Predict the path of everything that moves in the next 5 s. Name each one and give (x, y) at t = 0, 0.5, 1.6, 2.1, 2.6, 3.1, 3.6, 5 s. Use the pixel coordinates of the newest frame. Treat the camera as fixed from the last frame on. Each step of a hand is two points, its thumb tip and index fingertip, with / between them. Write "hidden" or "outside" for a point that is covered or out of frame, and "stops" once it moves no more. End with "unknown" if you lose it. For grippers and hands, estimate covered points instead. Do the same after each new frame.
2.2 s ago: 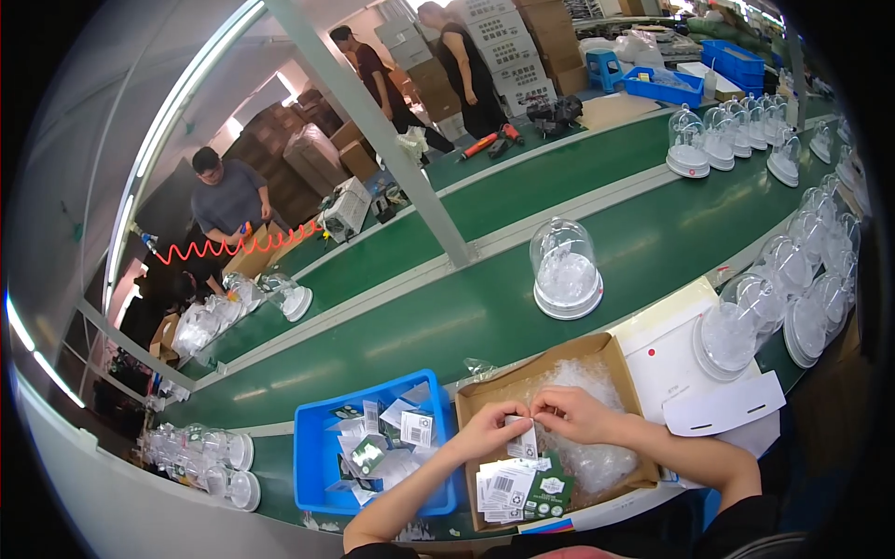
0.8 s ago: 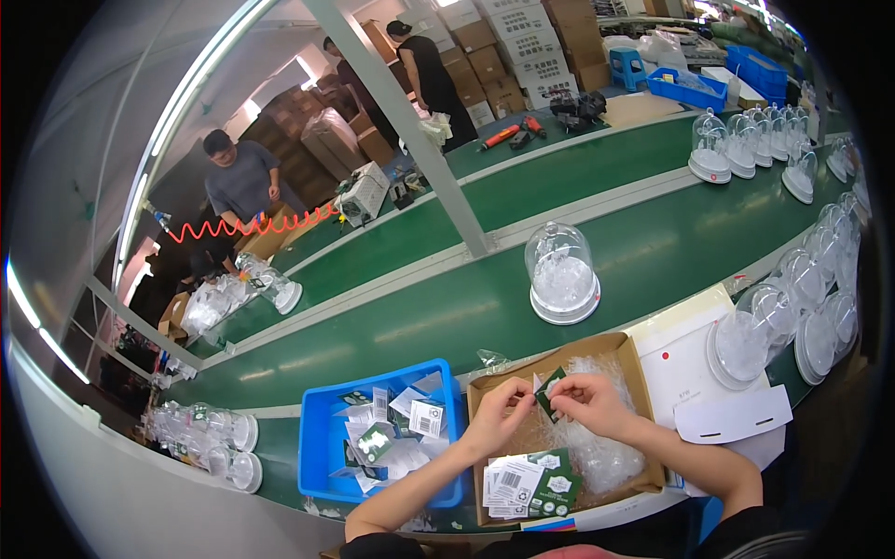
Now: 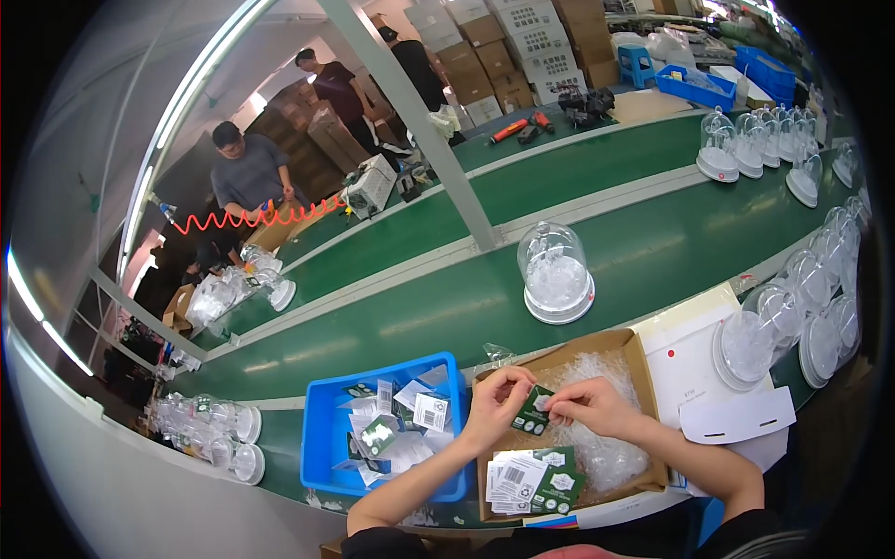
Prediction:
green and white folded hang tag: (534, 411) (536, 418) (553, 402) (550, 406) (550, 392) (552, 411) (551, 409) hidden
left hand: (524, 381)/(528, 384) (520, 380)/(524, 384) (544, 403)/(546, 399) (546, 404)/(545, 401) (530, 384)/(532, 382) (544, 405)/(542, 402) (544, 410)/(542, 407) (557, 398)/(552, 396)
right hand: (556, 405)/(546, 408) (551, 419)/(544, 417) (564, 388)/(557, 382) (560, 399)/(554, 395) (562, 400)/(558, 394) (560, 401)/(553, 398) (561, 405)/(556, 400) (569, 394)/(563, 391)

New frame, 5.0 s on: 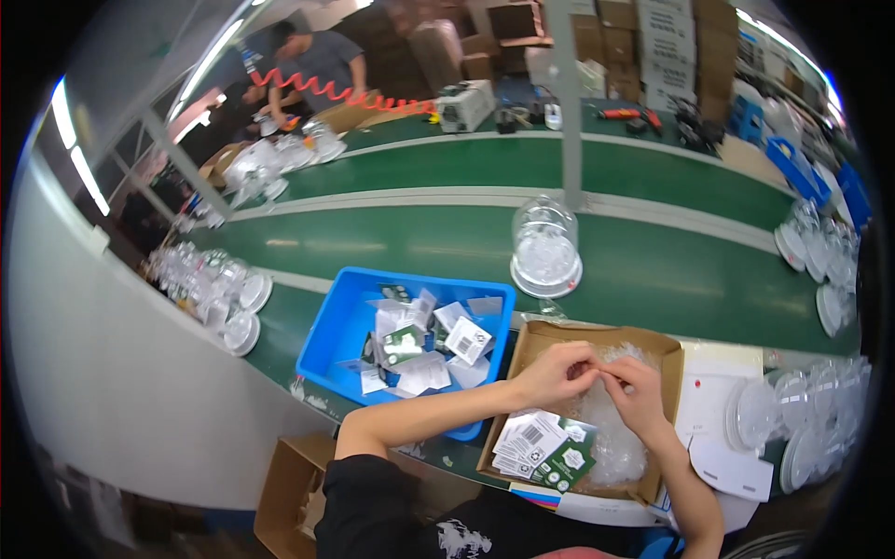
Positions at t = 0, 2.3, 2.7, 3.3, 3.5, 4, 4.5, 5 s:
clear cloche ornament with white base: (545, 249) (545, 249) (545, 249) (545, 249) (498, 253) (476, 172) (507, 145) (465, 142)
green and white folded hang tag: hidden (511, 218) (498, 217) (499, 232) (476, 233) (469, 146) (524, 129) hidden
left hand: (597, 375)/(592, 371) (508, 206)/(503, 195) (500, 200)/(497, 189) (500, 207)/(503, 200) (483, 209)/(488, 203) (473, 124)/(470, 117) (519, 117)/(511, 103) (520, 188)/(517, 173)
right hand: (607, 377)/(603, 372) (519, 190)/(526, 193) (507, 192)/(517, 199) (503, 202)/(510, 209) (495, 216)/(499, 214) (657, 260)/(672, 247) (650, 258)/(662, 244) (642, 256)/(654, 244)

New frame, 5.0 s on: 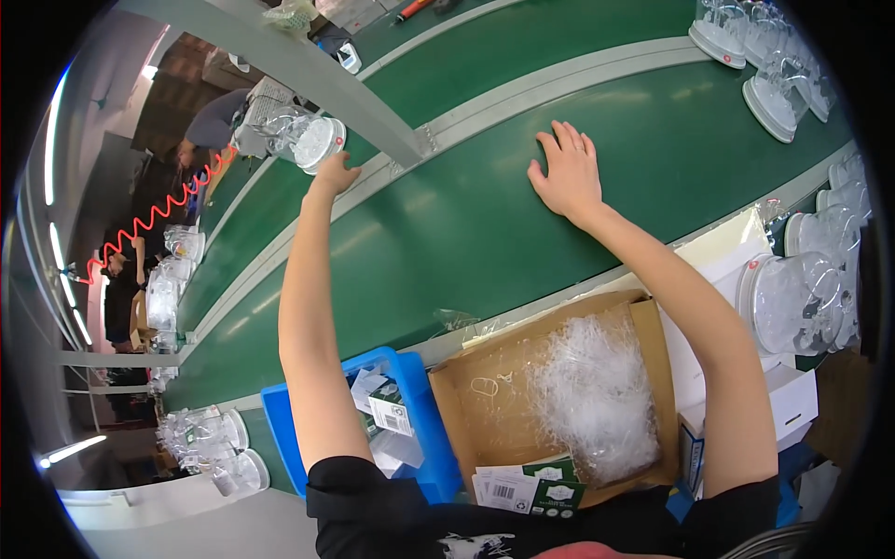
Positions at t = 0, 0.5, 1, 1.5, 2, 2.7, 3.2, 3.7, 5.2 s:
green and white folded hang tag: hidden hidden (532, 484) (531, 476) (541, 393) (513, 341) (521, 371) (520, 372) (518, 383)
left hand: (357, 167)/(345, 153) (523, 436)/(537, 399) (551, 481)/(559, 427) (534, 446)/(538, 434) (529, 385)/(516, 376) (499, 361)/(494, 322) (497, 362)/(517, 337) (488, 370)/(516, 344) (515, 386)/(518, 365)
right hand: (537, 159)/(544, 133) (531, 153)/(536, 129) (559, 212)/(551, 205) (595, 375)/(596, 367) (600, 360)/(596, 348) (614, 319)/(616, 313) (548, 344)/(545, 348) (568, 344)/(555, 337) (552, 365)/(554, 371)

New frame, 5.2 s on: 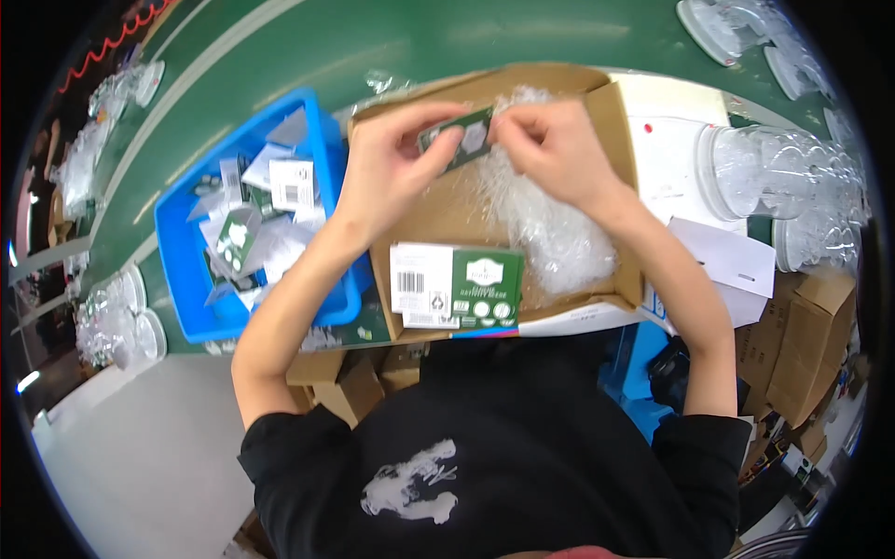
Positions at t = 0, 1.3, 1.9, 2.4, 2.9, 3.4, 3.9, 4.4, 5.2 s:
green and white folded hang tag: (460, 140) (472, 191) (487, 141) (474, 165) (476, 185) (474, 177) (474, 187) stops
left hand: (459, 134)/(465, 111) (482, 159)/(474, 165) (449, 133)/(448, 138) (445, 142)/(438, 158) (457, 138)/(467, 141) (463, 148)/(469, 133) (475, 155)/(475, 148) (478, 156)/(476, 153) (478, 162)/(478, 156)
right hand: (504, 126)/(503, 141) (491, 166)/(498, 173) (513, 118)/(504, 106) (490, 166)/(479, 163) (496, 145)/(479, 130) (495, 143)/(486, 129) (495, 142)/(492, 133) stops

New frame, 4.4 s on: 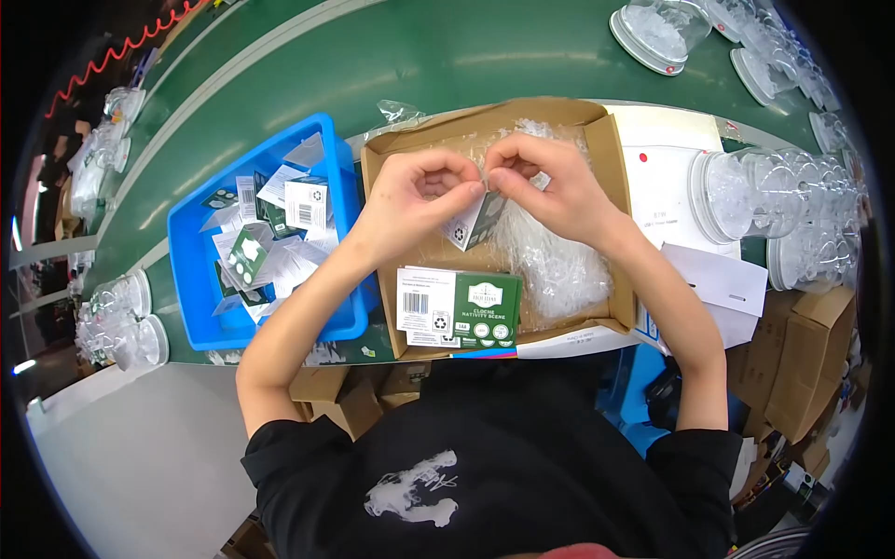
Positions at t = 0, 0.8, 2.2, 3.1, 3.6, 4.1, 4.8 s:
green and white folded hang tag: (475, 219) (474, 219) (473, 222) (471, 219) (484, 195) (518, 51) outside
left hand: (476, 186)/(475, 184) (477, 192)/(476, 187) (476, 193)/(475, 191) (467, 192)/(469, 186) (467, 189)/(468, 150) (514, 27)/(521, 12) outside
right hand: (493, 179)/(488, 170) (493, 179)/(489, 172) (496, 188)/(493, 178) (491, 187)/(484, 178) (491, 153)/(487, 150) (572, 7)/(570, 5) outside

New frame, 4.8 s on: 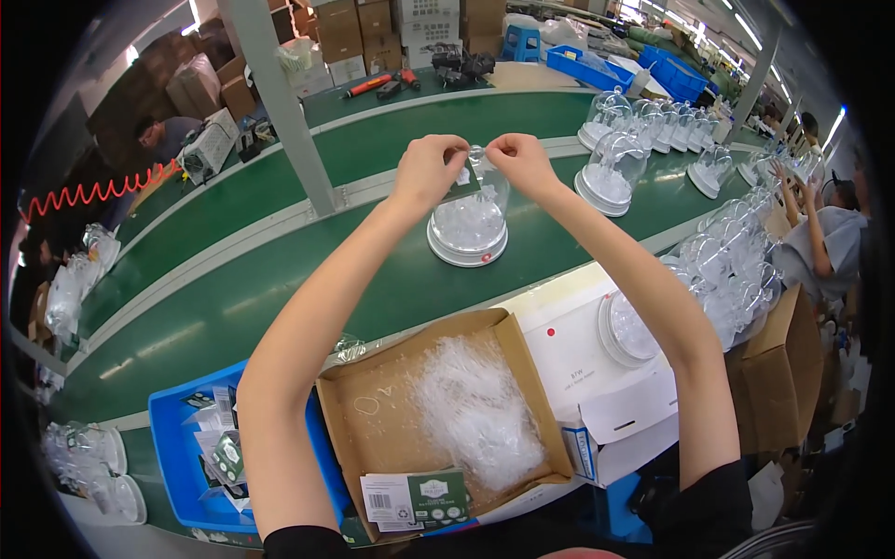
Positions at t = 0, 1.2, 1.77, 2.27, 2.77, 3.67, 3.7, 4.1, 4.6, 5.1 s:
green and white folded hang tag: (470, 170) (449, 188) (415, 144) (391, 115) hidden hidden hidden hidden hidden hidden
clear cloche ornament with white base: (468, 214) (468, 214) (456, 220) (400, 113) (390, 126) (334, 140) (326, 156) stops
left hand: (463, 156)/(463, 147) (453, 170)/(454, 165) (438, 163)/(440, 154) (395, 91)/(394, 86) (398, 122)/(398, 91) (347, 155)/(342, 120) (358, 163)/(353, 127) (421, 426)/(432, 403) (437, 452)/(412, 438) (436, 476)/(424, 451)
right hand: (489, 153)/(489, 155) (451, 168)/(454, 174) (499, 229)/(499, 214) (519, 283)/(519, 225) (514, 286)/(514, 226) (495, 298)/(494, 235) (496, 296)/(496, 235) (494, 274)/(499, 215) (466, 294)/(462, 266) (405, 355)/(424, 359)

